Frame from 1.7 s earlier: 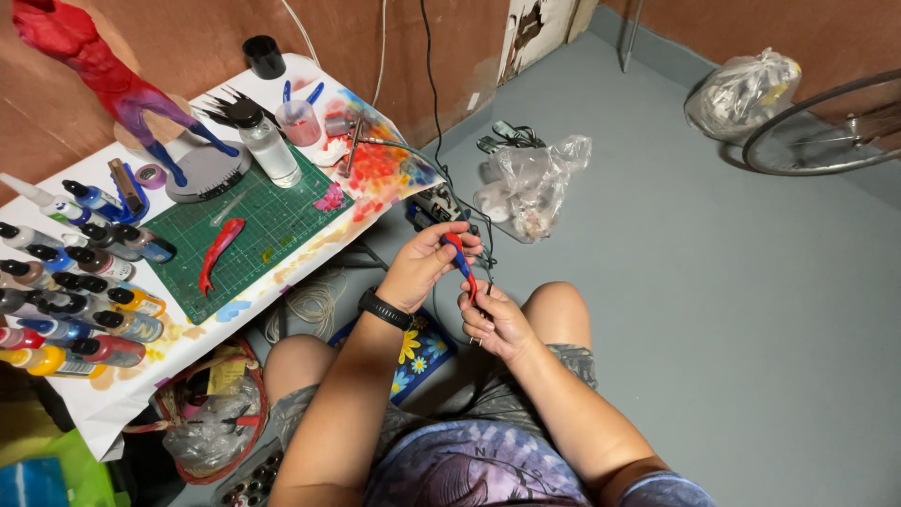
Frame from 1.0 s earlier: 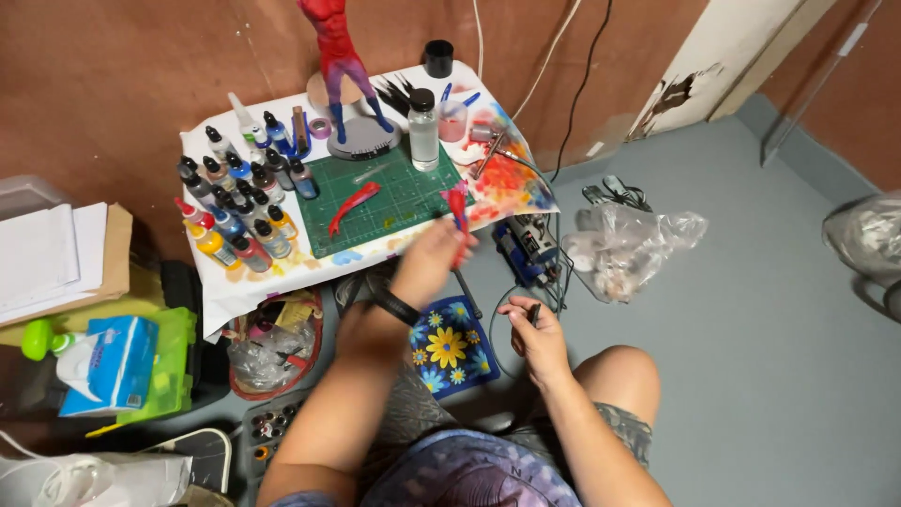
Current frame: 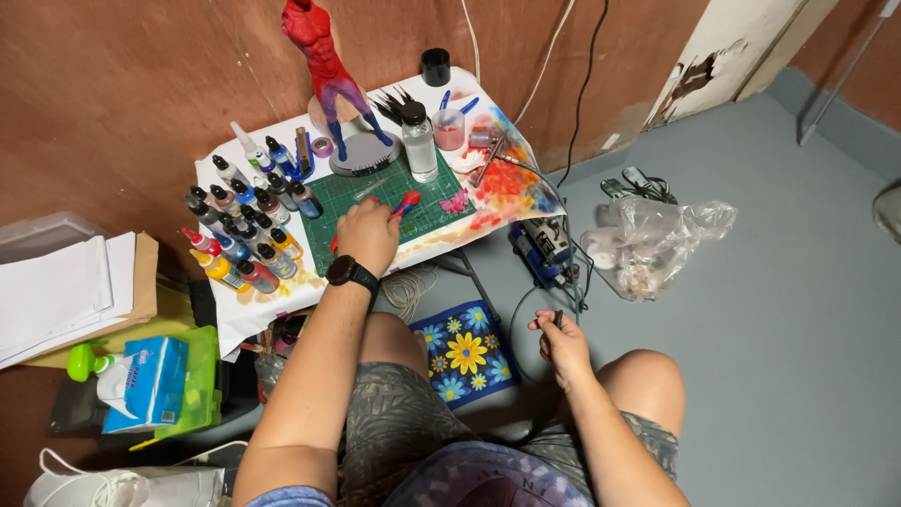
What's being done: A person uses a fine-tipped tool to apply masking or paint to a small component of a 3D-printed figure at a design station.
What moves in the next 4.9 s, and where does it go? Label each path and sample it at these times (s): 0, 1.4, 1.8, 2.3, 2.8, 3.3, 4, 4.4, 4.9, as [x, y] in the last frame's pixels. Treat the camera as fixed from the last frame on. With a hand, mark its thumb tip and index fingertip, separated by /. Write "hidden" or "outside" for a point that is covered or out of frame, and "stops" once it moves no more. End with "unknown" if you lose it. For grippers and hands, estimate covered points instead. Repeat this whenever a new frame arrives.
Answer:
red and blue figure arm with pink masking: [335, 245] [394, 216] [469, 274] [503, 296] [513, 300] [518, 296] [518, 294] [516, 293] [521, 312]
black tweezers: [556, 321] [556, 324] [581, 304] [603, 299] [580, 290] [574, 286] [592, 294] [596, 293] [567, 298]
left hand: [397, 220]/[389, 214] [390, 240]/[387, 213] [474, 277]/[488, 257] [495, 297]/[519, 283] [507, 303]/[528, 304] [510, 302]/[526, 292] [511, 302]/[517, 287] [511, 303]/[517, 289] [520, 315]/[531, 300]
right hand: [542, 318]/[538, 315] [562, 307]/[546, 306] [634, 272]/[589, 264] [621, 298]/[605, 288] [598, 290]/[583, 279] [594, 281]/[577, 279] [612, 288]/[593, 291] [569, 288]/[574, 277] [536, 284]/[543, 285]

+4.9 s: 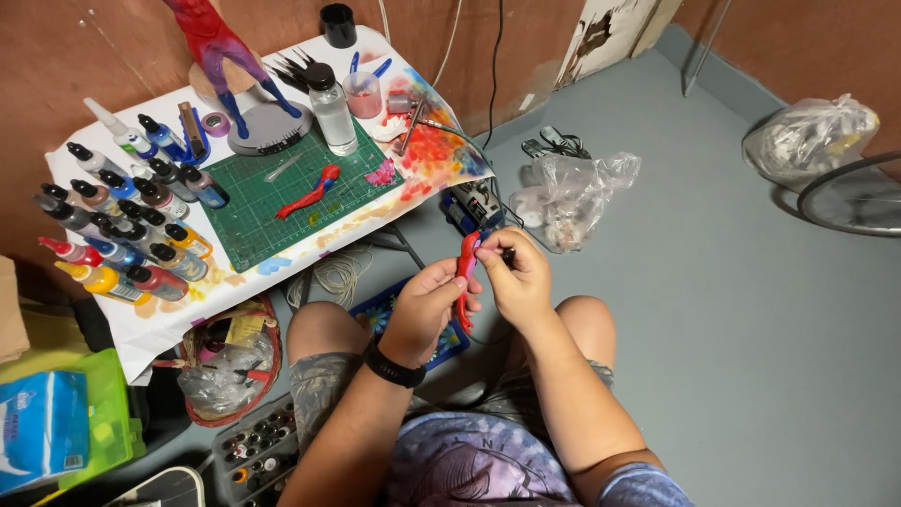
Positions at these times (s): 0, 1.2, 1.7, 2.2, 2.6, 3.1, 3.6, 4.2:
red and blue figure arm with pink masking: [466, 276] [361, 231] [378, 236] [428, 262] [433, 265] [429, 262] [418, 243] [426, 250]
black tweezers: [508, 256] [393, 164] [436, 172] [498, 212] [496, 218] [507, 221] [469, 222] [452, 216]
left hand: [465, 280]/[473, 264] [364, 239]/[363, 225] [372, 237]/[378, 221] [422, 265]/[435, 251] [427, 272]/[438, 258] [428, 267]/[431, 252] [415, 257]/[408, 236] [423, 257]/[428, 241]
right hand: [477, 247]/[483, 247] [393, 176]/[398, 169] [433, 143]/[425, 159] [519, 205]/[502, 198] [514, 210]/[500, 207] [523, 201]/[502, 216] [441, 234]/[442, 230] [435, 237]/[433, 236]

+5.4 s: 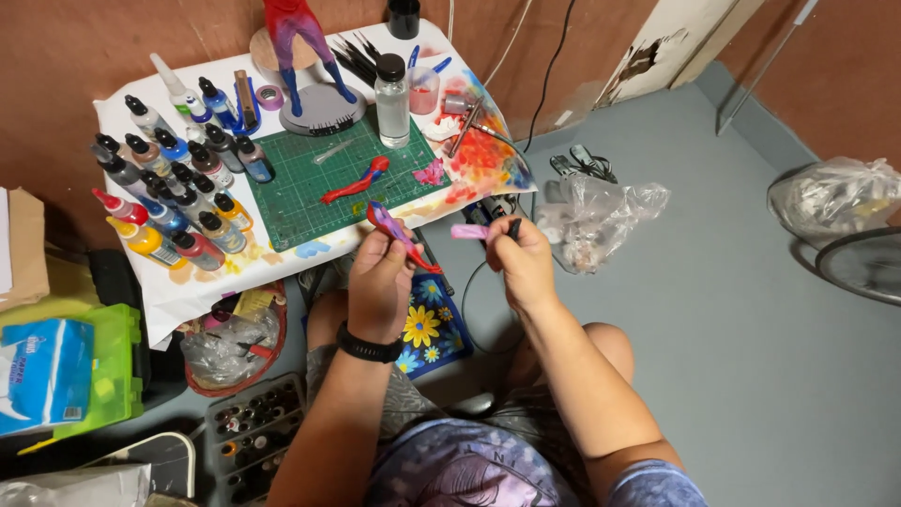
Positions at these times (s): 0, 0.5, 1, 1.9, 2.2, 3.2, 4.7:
red and blue figure arm with pink masking: [398, 235] [395, 247] [407, 252] [442, 268] [450, 275] [463, 288] [464, 286]
black tweezers: [512, 230] [476, 203] [446, 181] [494, 262] [507, 266] [518, 254] [522, 258]
left hand: [398, 239]/[399, 221] [396, 255]/[397, 239] [406, 251]/[414, 233] [442, 268]/[453, 251] [449, 277]/[463, 263] [461, 291]/[472, 283] [463, 285]/[474, 273]
right hand: [493, 245]/[489, 238] [434, 187]/[438, 180] [438, 189]/[437, 178] [462, 254]/[463, 251] [512, 249]/[487, 251] [530, 248]/[520, 246] [538, 247]/[526, 252]

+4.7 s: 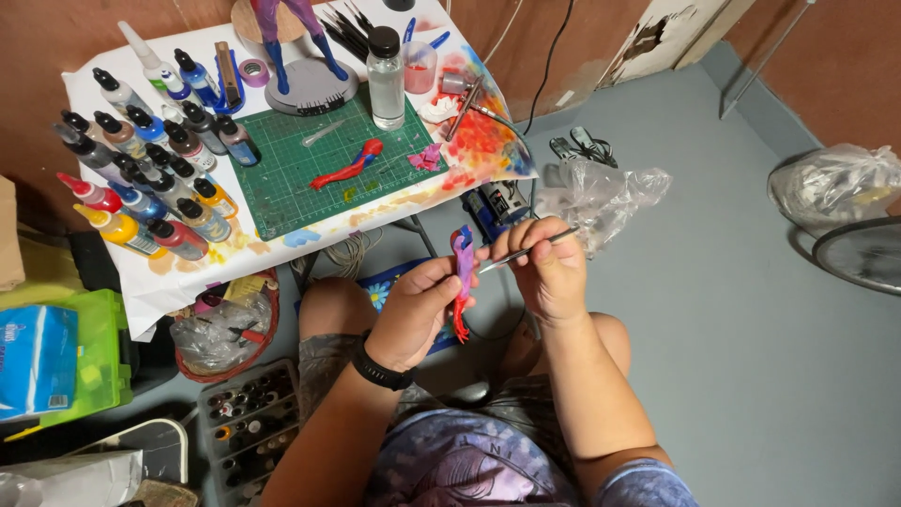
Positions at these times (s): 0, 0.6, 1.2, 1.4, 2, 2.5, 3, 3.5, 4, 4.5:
red and blue figure arm with pink masking: [463, 277] [464, 277] [443, 255] [420, 246] [386, 244] [393, 249] [425, 248] [426, 252] [431, 255] [430, 260]
black tweezers: [525, 251] [493, 253] [477, 286] [481, 278] [446, 144] [463, 162] [465, 262] stops
thin pink masking tape strip: hidden [472, 256] [454, 266] [445, 268] [423, 160] hidden hidden hidden hidden hidden
left hand: [462, 277]/[474, 264] [464, 278]/[470, 263] [439, 258]/[447, 245] [420, 250]/[424, 234] [383, 247]/[394, 223] [393, 253]/[399, 230] [427, 255]/[426, 241] [429, 258]/[427, 241] [434, 259]/[434, 245] [427, 257]/[438, 243]
right hand: [543, 240]/[530, 244] [486, 244]/[482, 248] [479, 281]/[476, 277] [480, 275]/[478, 278] [433, 153]/[446, 153] [438, 163]/[444, 154] [440, 255]/[438, 260] [439, 257]/[437, 252] [443, 252]/[443, 262] [448, 260]/[444, 267]

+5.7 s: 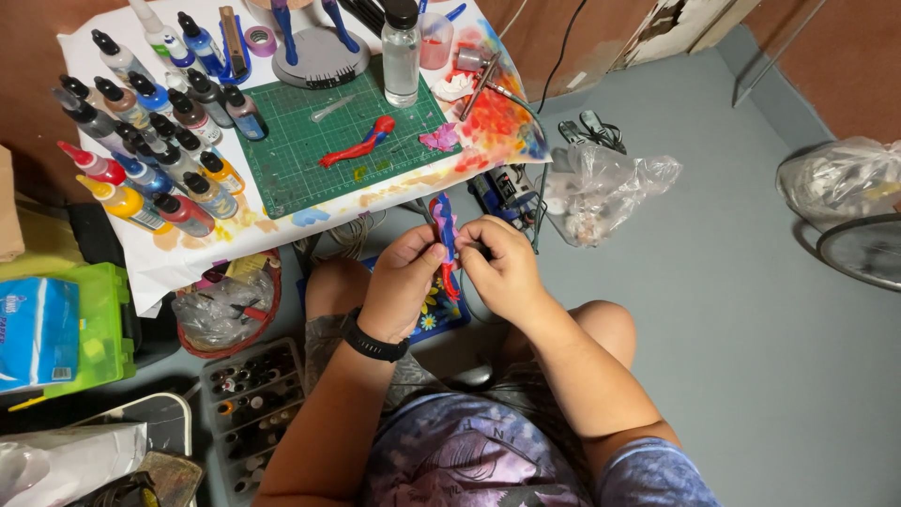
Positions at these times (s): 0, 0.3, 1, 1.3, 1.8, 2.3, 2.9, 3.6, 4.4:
red and blue figure arm with pink masking: [446, 242] [446, 246] [442, 254] [453, 254] [459, 257] [463, 257] [449, 246] [431, 239] [489, 252]
black tweezers: [480, 249] [483, 250] [528, 232] [503, 274] [503, 267] [503, 262] [505, 182] [475, 118] [564, 275]
small pink masking tape strip: hidden hidden [492, 213] [470, 251] [468, 255] [467, 258] [492, 172] [443, 122] hidden
left hand: [443, 246]/[453, 236] [443, 245]/[455, 235] [437, 255]/[448, 247] [448, 257]/[462, 253] [452, 262]/[465, 251] [461, 261]/[470, 256] [446, 245]/[460, 236] [427, 242]/[444, 223] [488, 256]/[502, 242]
right hand: [463, 237]/[461, 249] [466, 244]/[463, 252] [510, 216]/[509, 224] [484, 252]/[481, 252] [467, 273]/[467, 266] [481, 252]/[476, 259] [493, 171]/[490, 169] [458, 119]/[457, 111] [584, 285]/[572, 270]

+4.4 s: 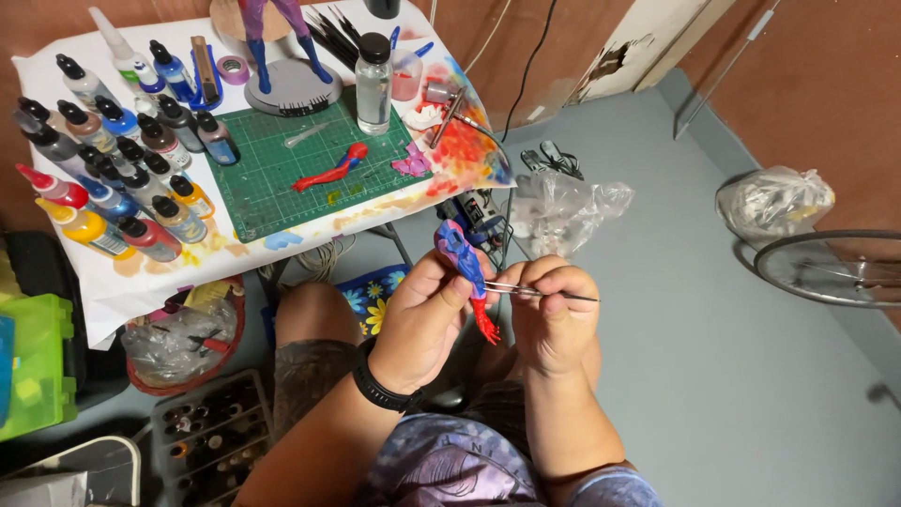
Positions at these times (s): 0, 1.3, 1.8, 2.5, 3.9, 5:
red and blue figure arm with pink masking: [467, 272] [470, 273] [476, 271] [486, 269] [470, 269] [468, 272]
black tweezers: [538, 292] [533, 287] [520, 294] [515, 296] [508, 266] [507, 266]
right hand: [557, 300]/[545, 287] [550, 290]/[536, 284] [490, 279]/[490, 274] [496, 278]/[495, 284] [472, 278]/[484, 251] [469, 281]/[481, 254]

